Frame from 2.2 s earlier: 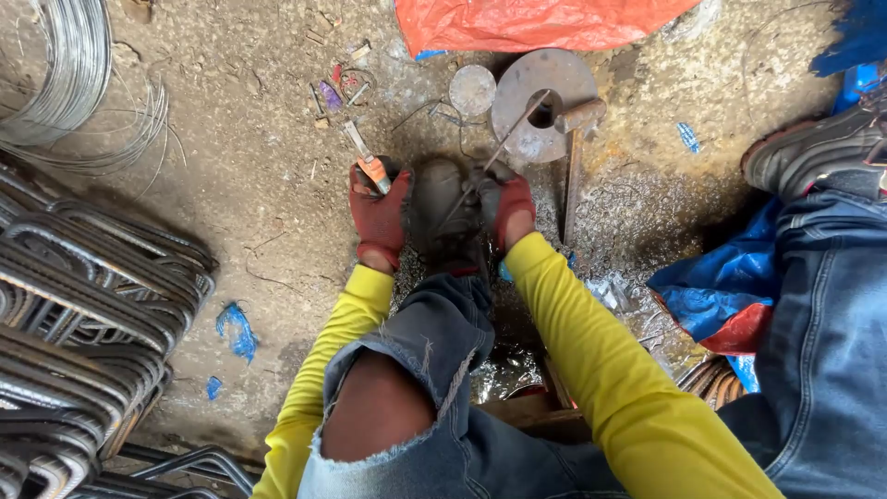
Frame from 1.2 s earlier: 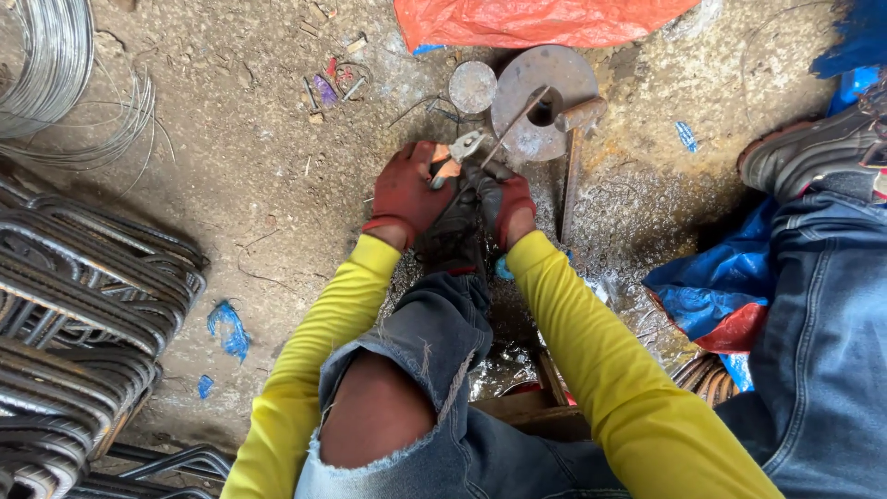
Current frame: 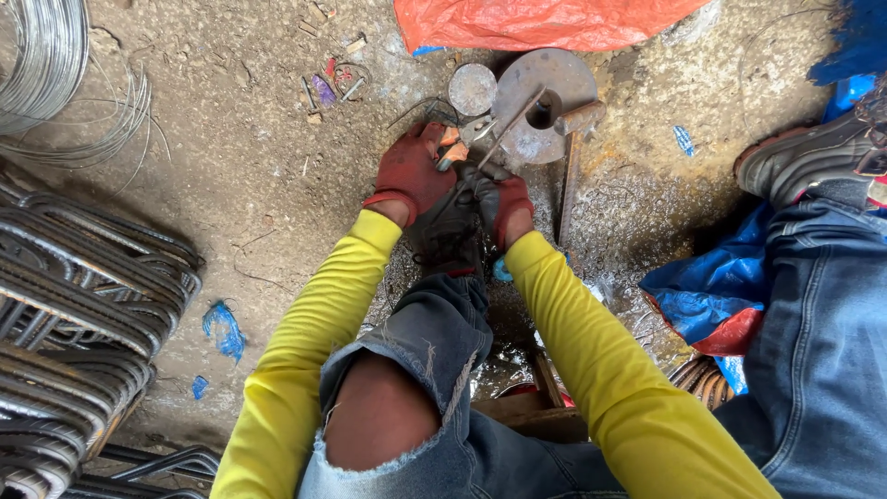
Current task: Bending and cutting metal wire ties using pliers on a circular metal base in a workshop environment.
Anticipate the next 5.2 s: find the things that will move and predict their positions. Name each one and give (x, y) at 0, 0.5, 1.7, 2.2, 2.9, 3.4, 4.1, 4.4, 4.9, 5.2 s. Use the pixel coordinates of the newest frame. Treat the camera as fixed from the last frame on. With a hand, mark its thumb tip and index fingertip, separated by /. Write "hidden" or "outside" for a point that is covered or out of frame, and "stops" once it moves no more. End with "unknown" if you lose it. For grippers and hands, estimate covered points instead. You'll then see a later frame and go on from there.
orange-handled pliers: (460, 141) (466, 143) (473, 144) (470, 142) (469, 143) (473, 146) stops
right hand: (460, 170)/(460, 160) (467, 175)/(465, 165) (458, 171)/(464, 163) (463, 177)/(461, 166) (457, 177)/(455, 168) (460, 176)/(460, 170) (461, 177)/(463, 168) (464, 177)/(462, 169) (463, 180)/(460, 170) (477, 188)/(478, 184)

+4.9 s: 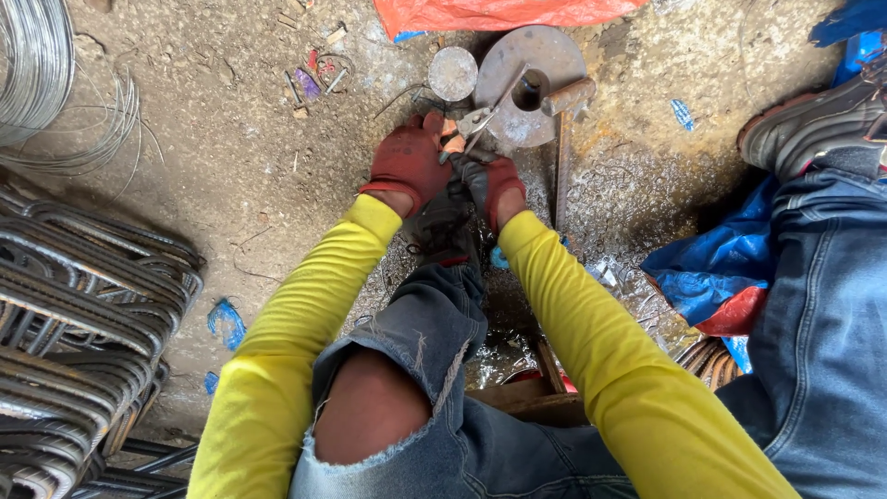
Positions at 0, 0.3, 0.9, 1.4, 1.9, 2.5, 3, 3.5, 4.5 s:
right hand: (452, 167)/(449, 157) (464, 175)/(466, 171) (471, 150)/(474, 147) (466, 153)/(466, 152) (466, 153)/(467, 151) (465, 152)/(464, 150) (466, 153)/(465, 150) (467, 153)/(467, 150) (547, 191)/(556, 184)

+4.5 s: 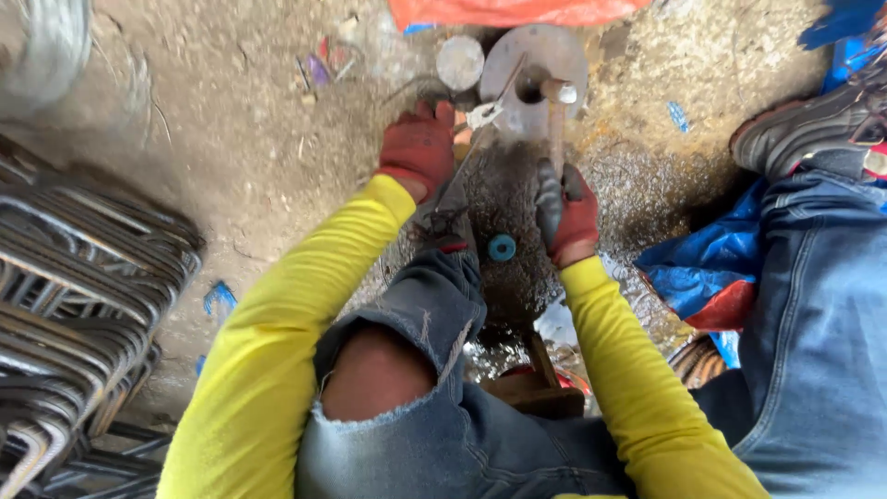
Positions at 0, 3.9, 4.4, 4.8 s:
orange-handled pliers: (471, 122) (456, 133) (470, 179) (470, 187)
thin metal rod: (486, 125) (488, 100) (484, 118) (482, 124)
rusty metal hammer: (556, 144) (528, 141) (526, 148) (531, 152)
left hand: (445, 145)/(440, 114) (452, 167)/(437, 148) (453, 195)/(447, 170) (448, 199)/(446, 174)
right hand: (543, 182)/(553, 176) (530, 165)/(531, 170) (531, 168)/(530, 173) (539, 162)/(544, 168)

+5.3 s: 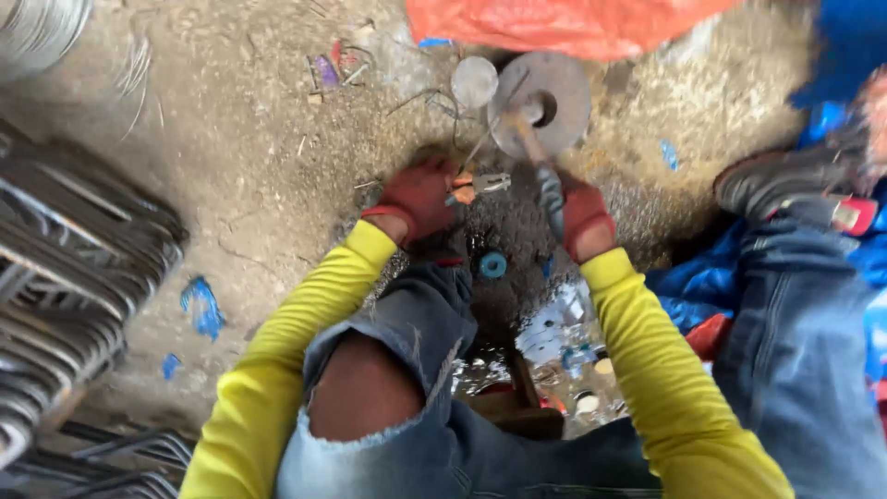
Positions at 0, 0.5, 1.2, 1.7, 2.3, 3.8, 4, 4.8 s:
orange-handled pliers: (474, 186) (475, 202) (464, 157) (476, 152) (472, 148) (478, 154) (477, 156) (478, 147)
rusty metal hammer: (536, 157) (535, 167) (535, 154) (538, 154) (538, 161) (586, 237) (524, 191) (539, 155)
left hand: (457, 214)/(449, 193) (462, 217)/(452, 193) (453, 184)/(444, 163) (466, 178)/(455, 154) (462, 172)/(448, 141) (466, 175)/(448, 144) (459, 162)/(445, 144) (472, 175)/(447, 139)
right hand: (537, 184)/(537, 188) (535, 188)/(536, 184) (543, 181)/(538, 188) (539, 181)/(535, 188) (537, 183)/(536, 187) (588, 220)/(585, 224) (536, 207)/(541, 200) (536, 187)/(539, 184)

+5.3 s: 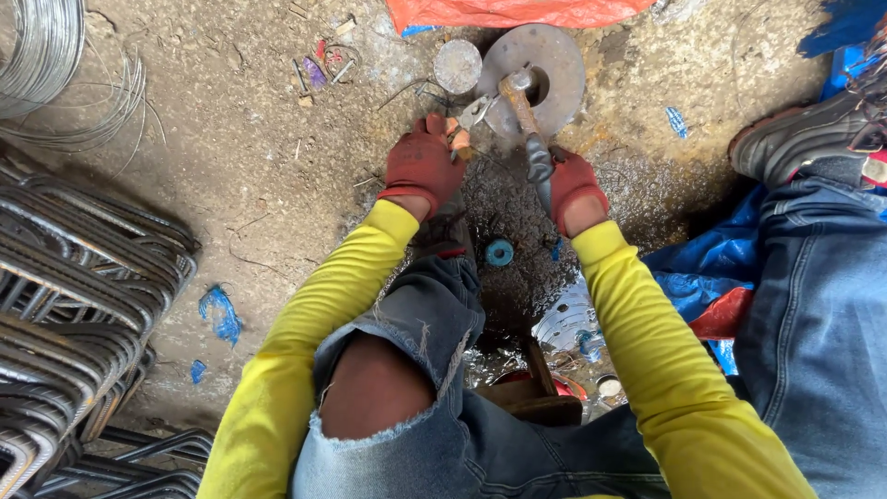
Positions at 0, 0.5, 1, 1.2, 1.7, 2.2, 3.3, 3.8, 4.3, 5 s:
rusty metal hammer: (529, 129) (530, 129) (527, 137) (517, 145) (519, 169) (536, 128) (535, 132) (535, 135) (526, 166) (532, 131)
right hand: (528, 160)/(531, 161) (526, 159)/(528, 163) (525, 163)/(527, 172) (522, 174)/(527, 183) (533, 185)/(543, 184) (522, 153)/(531, 161) (533, 171)/(540, 172) (540, 185)/(544, 183) (536, 182)/(540, 178) (526, 156)/(534, 159)

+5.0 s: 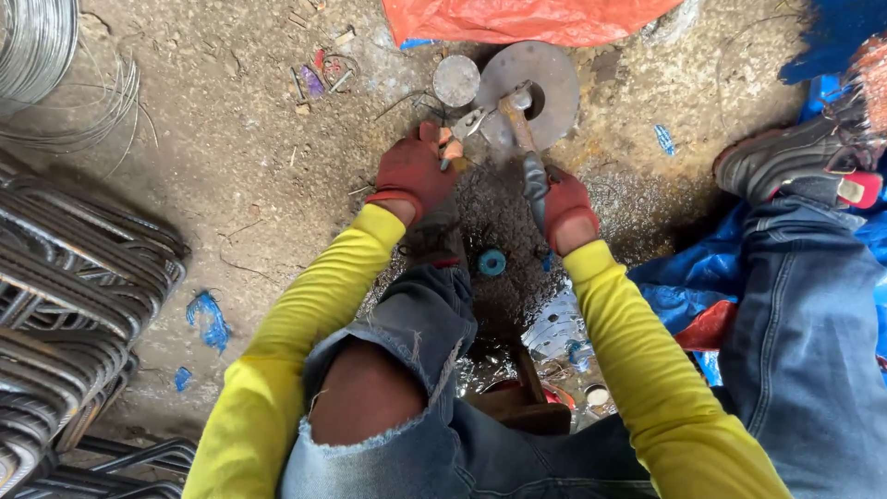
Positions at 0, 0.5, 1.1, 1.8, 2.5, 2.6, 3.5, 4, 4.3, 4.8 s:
rusty metal hammer: (527, 144) (527, 145) (526, 154) (517, 161) (531, 145) (531, 145) (530, 146) (530, 147) (531, 148) (518, 160)
left hand: (457, 162)/(435, 139) (453, 160)/(431, 123) (445, 159)/(434, 124) (442, 156)/(439, 119) (455, 162)/(431, 128) (454, 160)/(430, 124) (456, 158)/(435, 119) stops
right hand: (521, 169)/(528, 172) (519, 172)/(522, 178) (522, 179)/(520, 191) (519, 193)/(527, 190) (528, 174)/(532, 178) (525, 176)/(527, 178) (532, 176)/(536, 177) (525, 177)/(528, 176) (527, 182)/(530, 179) (522, 184)/(531, 192)

